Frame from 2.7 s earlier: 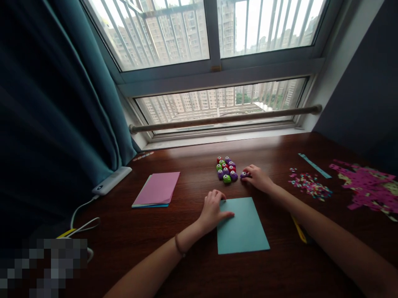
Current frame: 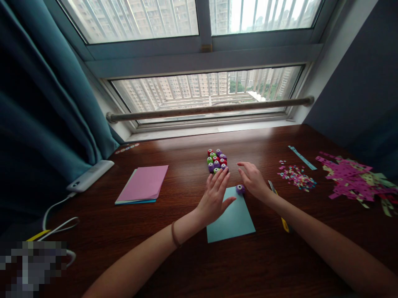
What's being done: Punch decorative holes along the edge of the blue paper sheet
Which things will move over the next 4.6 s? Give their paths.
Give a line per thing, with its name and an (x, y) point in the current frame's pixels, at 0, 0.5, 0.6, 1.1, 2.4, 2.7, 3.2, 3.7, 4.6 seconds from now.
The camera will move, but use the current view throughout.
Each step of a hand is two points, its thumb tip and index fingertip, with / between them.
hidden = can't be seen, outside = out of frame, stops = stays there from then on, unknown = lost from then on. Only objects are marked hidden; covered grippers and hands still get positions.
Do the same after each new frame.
purple craft punch: (240, 190) (240, 190) (240, 190) hidden (239, 186) (247, 176) (257, 168) stops
left hand: (235, 197)/(232, 176) (238, 201)/(240, 183) (239, 203)/(241, 184) (242, 203)/(242, 187) (242, 204)/(236, 177) (242, 203)/(235, 179) (241, 203)/(237, 185) stops
right hand: (240, 170)/(237, 166) (245, 172)/(246, 169) (246, 169)/(245, 167) (229, 164)/(231, 157) (241, 189)/(238, 181) (249, 179)/(247, 174) (255, 172)/(254, 167) (242, 183)/(244, 185) (296, 159)/(298, 160)

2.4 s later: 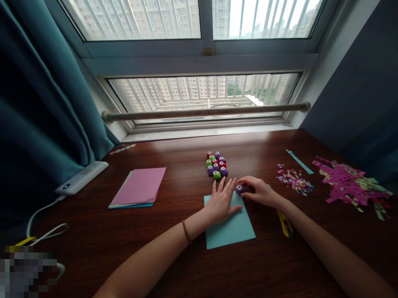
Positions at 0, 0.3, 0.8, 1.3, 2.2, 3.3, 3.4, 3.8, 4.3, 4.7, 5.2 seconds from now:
purple craft punch: (239, 190) (247, 179) (257, 171) stops
purple craft punch: (224, 172) (224, 172) (224, 172) (224, 172) (224, 172) (224, 172) (224, 171) (241, 180) (247, 194) (246, 193) (243, 196)
left hand: (242, 208)/(236, 181) (242, 207)/(234, 182) (241, 207)/(236, 188) (241, 207)/(236, 188) (239, 205)/(237, 189) (237, 224)/(231, 194) (237, 223)/(230, 193) (237, 222)/(229, 192) (236, 219)/(230, 192) (236, 220)/(229, 192) (238, 223)/(229, 192)
right hand: (241, 193)/(237, 184) (248, 182)/(247, 178) (254, 176)/(253, 170) (242, 187)/(243, 188) (295, 163)/(296, 164) (226, 175)/(225, 169) (224, 175)/(224, 169) (243, 182)/(240, 178) (250, 197)/(245, 192) (249, 197)/(245, 190) (247, 199)/(241, 193)

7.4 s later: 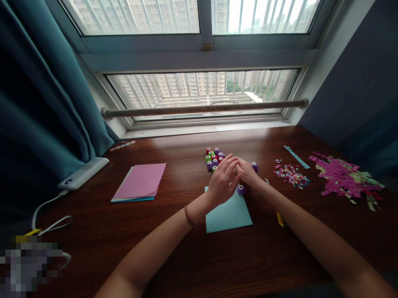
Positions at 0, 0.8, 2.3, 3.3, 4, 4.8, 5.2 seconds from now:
purple craft punch: (242, 190) (255, 171) stops
left hand: (241, 177)/(242, 163) (231, 210)/(231, 189) (223, 206)/(229, 188) (223, 205)/(229, 189) (230, 206)/(228, 190) (231, 211)/(228, 190) (233, 214)/(230, 191)

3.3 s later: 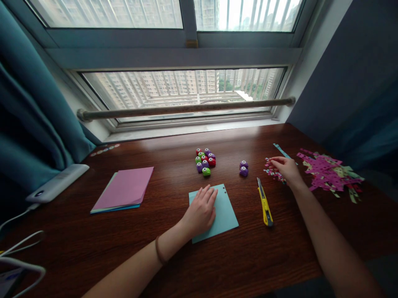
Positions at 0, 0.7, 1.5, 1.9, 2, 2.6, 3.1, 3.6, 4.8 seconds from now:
green craft punch: (206, 172) (206, 172) (206, 172) (206, 172) (206, 172) (205, 173) (234, 191) stops
left hand: (213, 208)/(219, 191) (220, 209)/(218, 192) (221, 214)/(218, 192) stops
right hand: (270, 161)/(269, 161) (258, 165)/(255, 165) (246, 176)/(241, 171) (236, 179)/(233, 178) (232, 180)/(230, 178) (207, 175)/(206, 172) (237, 193)/(236, 190) (239, 193)/(237, 192) (235, 196)/(234, 192)

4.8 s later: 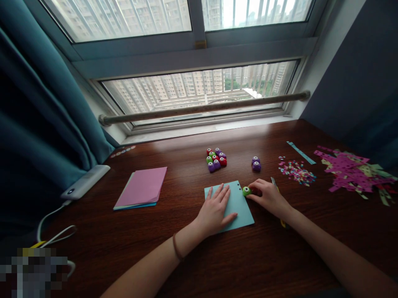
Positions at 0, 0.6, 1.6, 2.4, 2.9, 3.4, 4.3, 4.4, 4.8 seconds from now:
green craft punch: (246, 191) (243, 194) (243, 195) (244, 196) (244, 197) (244, 194) (251, 168) stops
right hand: (248, 195)/(248, 192) (247, 197)/(244, 193) (245, 189)/(245, 182) (244, 188)/(242, 177) (243, 188)/(241, 178) (247, 197)/(244, 191) (245, 195)/(245, 193) (244, 196)/(244, 194) (247, 194)/(248, 195)

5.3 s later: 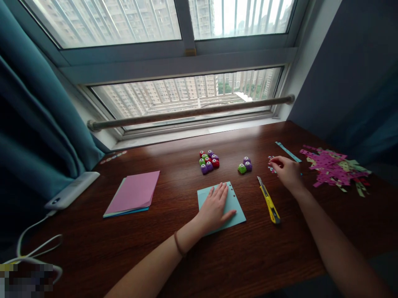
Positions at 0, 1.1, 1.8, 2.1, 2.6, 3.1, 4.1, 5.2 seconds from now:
red craft punch: (216, 163) (216, 163) (216, 163) (216, 163) (216, 163) (215, 164) (245, 192) (243, 194)
yellow utility knife: (270, 203) (270, 203) (275, 199) (278, 201) (266, 186) stops

